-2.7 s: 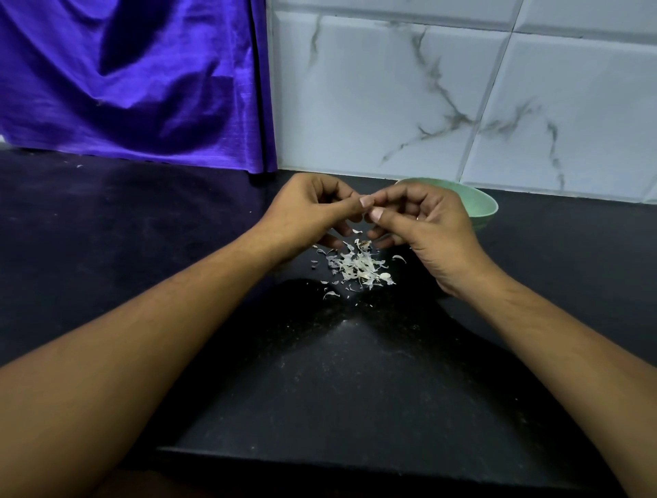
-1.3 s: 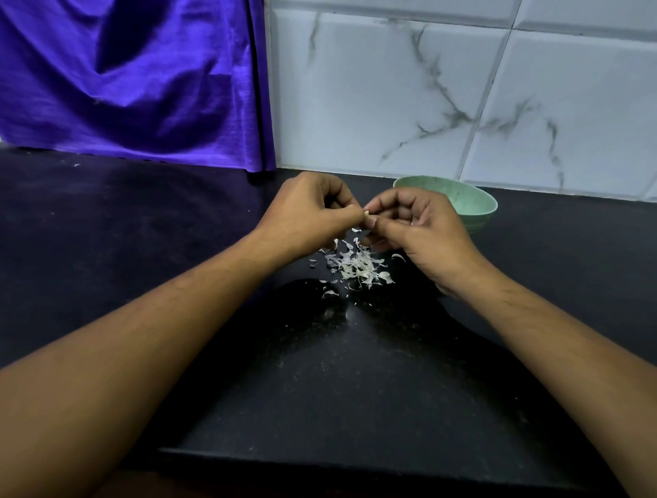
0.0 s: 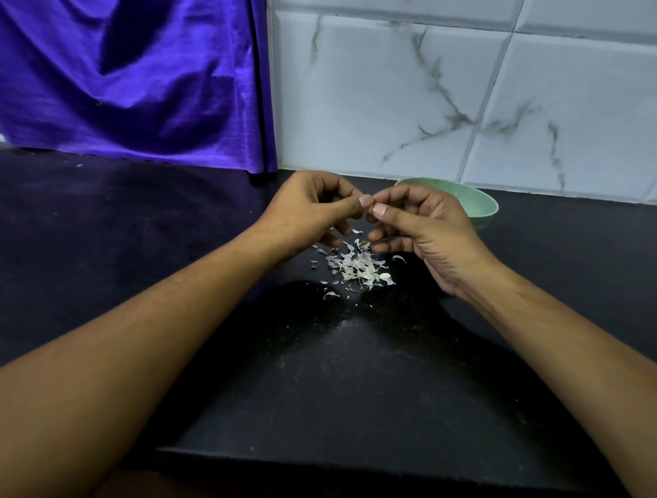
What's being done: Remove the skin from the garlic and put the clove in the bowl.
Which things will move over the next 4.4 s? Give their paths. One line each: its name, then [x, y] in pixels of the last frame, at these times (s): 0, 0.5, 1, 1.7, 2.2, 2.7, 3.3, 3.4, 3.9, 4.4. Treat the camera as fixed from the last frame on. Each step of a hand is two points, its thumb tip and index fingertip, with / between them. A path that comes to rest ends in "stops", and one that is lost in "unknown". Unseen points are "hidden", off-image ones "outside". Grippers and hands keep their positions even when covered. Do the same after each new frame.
small garlic clove: [373, 204] [372, 206] [374, 207] [377, 210] [374, 204] [367, 191] [361, 184] [361, 185] [364, 195] [373, 213]
left hand: [369, 202]/[362, 208] [366, 208]/[365, 211] [369, 208]/[367, 209] [370, 209]/[368, 208] [371, 203]/[368, 210] [365, 189]/[368, 196] [360, 183]/[361, 188] [362, 184]/[361, 188] [372, 206]/[365, 197] [374, 210]/[365, 206]
right hand: [374, 212]/[373, 205] [373, 214]/[375, 206] [374, 220]/[373, 203] [374, 223]/[381, 208] [373, 221]/[381, 202] [373, 228]/[379, 213] [367, 227]/[374, 223] [369, 225]/[370, 222] [372, 215]/[375, 189] [370, 221]/[372, 209]

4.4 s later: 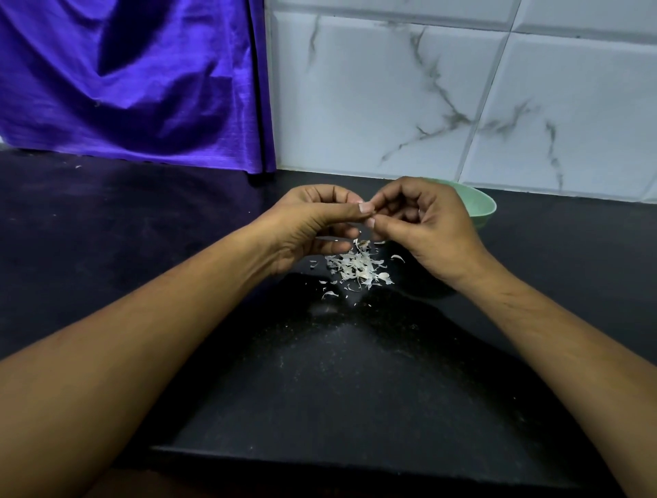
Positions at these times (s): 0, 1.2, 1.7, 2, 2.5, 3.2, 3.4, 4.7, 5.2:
small garlic clove: hidden hidden hidden hidden hidden hidden hidden [371, 216] [380, 203]
left hand: [373, 210]/[364, 206] [363, 204]/[357, 210] [362, 205]/[357, 213] [359, 219]/[353, 218] [368, 262]/[355, 247] [361, 261]/[355, 250] [361, 261]/[357, 250] [368, 210]/[364, 218] [374, 198]/[363, 205]
right hand: [368, 221]/[370, 209] [447, 172]/[448, 163] [462, 170]/[455, 168] [414, 185]/[414, 186] [384, 263]/[386, 255] [385, 257]/[373, 252] [380, 257]/[373, 255] [373, 222]/[371, 219] [376, 215]/[378, 214]

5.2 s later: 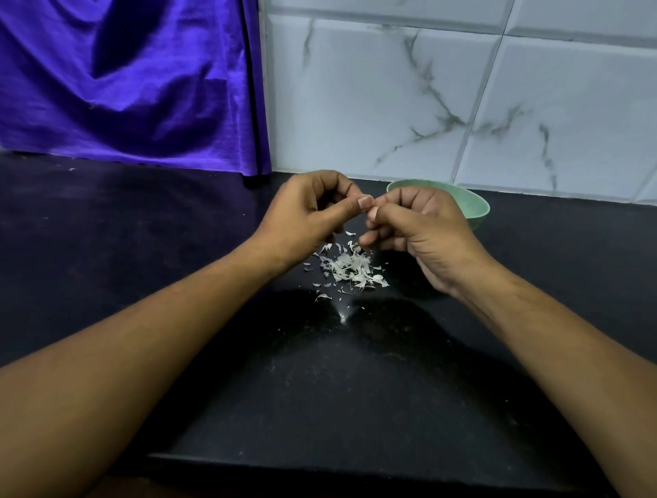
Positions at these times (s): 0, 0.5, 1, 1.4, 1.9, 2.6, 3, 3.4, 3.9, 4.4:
small garlic clove: [373, 205] [371, 207] [364, 207] [361, 204] [365, 210] [364, 212] [373, 190] [381, 188] [367, 203] [363, 211]
left hand: [367, 200]/[356, 207] [372, 196]/[362, 198] [360, 202]/[354, 207] [360, 201]/[350, 203] [363, 206]/[355, 211] [361, 211]/[359, 222] [364, 208]/[358, 212] [354, 208]/[357, 215] [358, 207]/[352, 209] [357, 210]/[358, 214]
right hand: [369, 218]/[371, 217] [361, 221]/[364, 219] [359, 220]/[373, 217] [360, 216]/[366, 223] [362, 219]/[359, 213] [360, 219]/[359, 219] [369, 201]/[371, 198] [384, 193]/[374, 200] [367, 210]/[367, 208] [364, 216]/[374, 209]

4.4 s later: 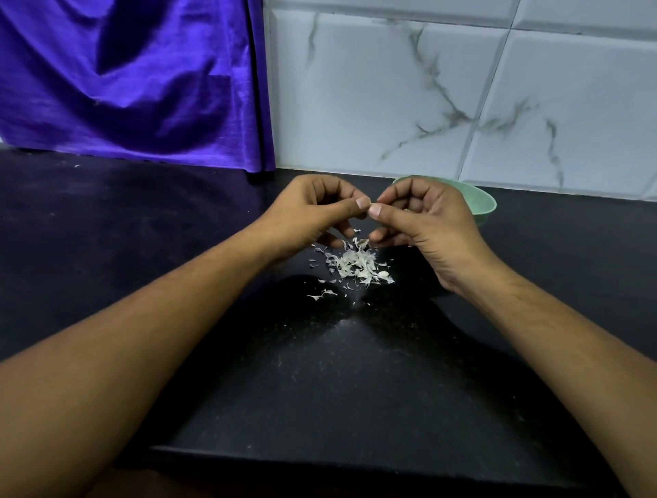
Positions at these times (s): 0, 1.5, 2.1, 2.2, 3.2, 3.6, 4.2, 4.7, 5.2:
small white garlic clove: [383, 274] [383, 274] [383, 274] [383, 274] [376, 274] [370, 257] [375, 230] [370, 216] [367, 209]
left hand: [364, 205]/[364, 210] [361, 208]/[365, 212] [359, 209]/[360, 211] [360, 209]/[357, 212] [369, 274]/[366, 260] [368, 261]/[363, 253] [371, 228]/[364, 233] [364, 218]/[364, 219] [362, 209]/[364, 213]
right hand: [370, 211]/[380, 204] [464, 164]/[454, 164] [473, 149]/[460, 139] [464, 149]/[454, 147] [382, 276]/[380, 273] [382, 255]/[381, 250] [374, 237]/[375, 225] [371, 224]/[370, 216] [369, 215]/[367, 213]

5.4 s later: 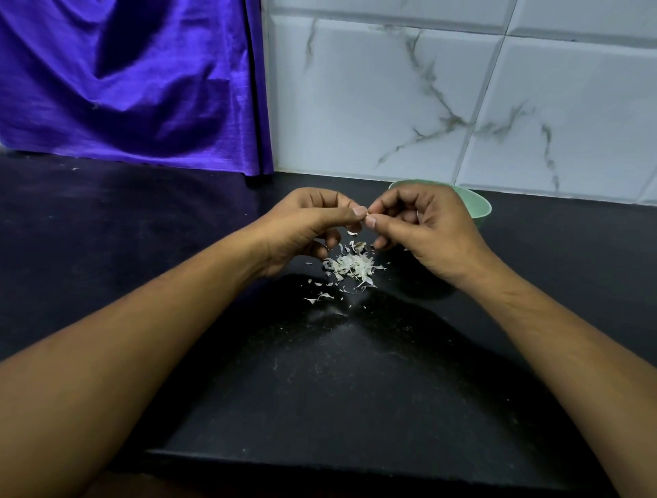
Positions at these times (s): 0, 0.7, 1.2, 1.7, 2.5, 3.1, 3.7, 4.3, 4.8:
small white garlic clove: [368, 215] [365, 214] [370, 214] [368, 208] [365, 214] [364, 211] [366, 198] [368, 200] [366, 205]
left hand: [364, 213]/[363, 220] [360, 212]/[358, 214] [366, 212]/[361, 211] [362, 209]/[361, 213] [365, 210]/[359, 220] [365, 207]/[363, 218] [361, 202]/[361, 215] [366, 209]/[362, 198] [366, 208]/[361, 206]
right hand: [368, 223]/[369, 218] [366, 222]/[366, 220] [371, 221]/[368, 221] [367, 215]/[370, 213] [365, 221]/[363, 211] [366, 215]/[364, 211] [369, 202]/[367, 207] [370, 204]/[366, 211] [369, 207]/[368, 213]

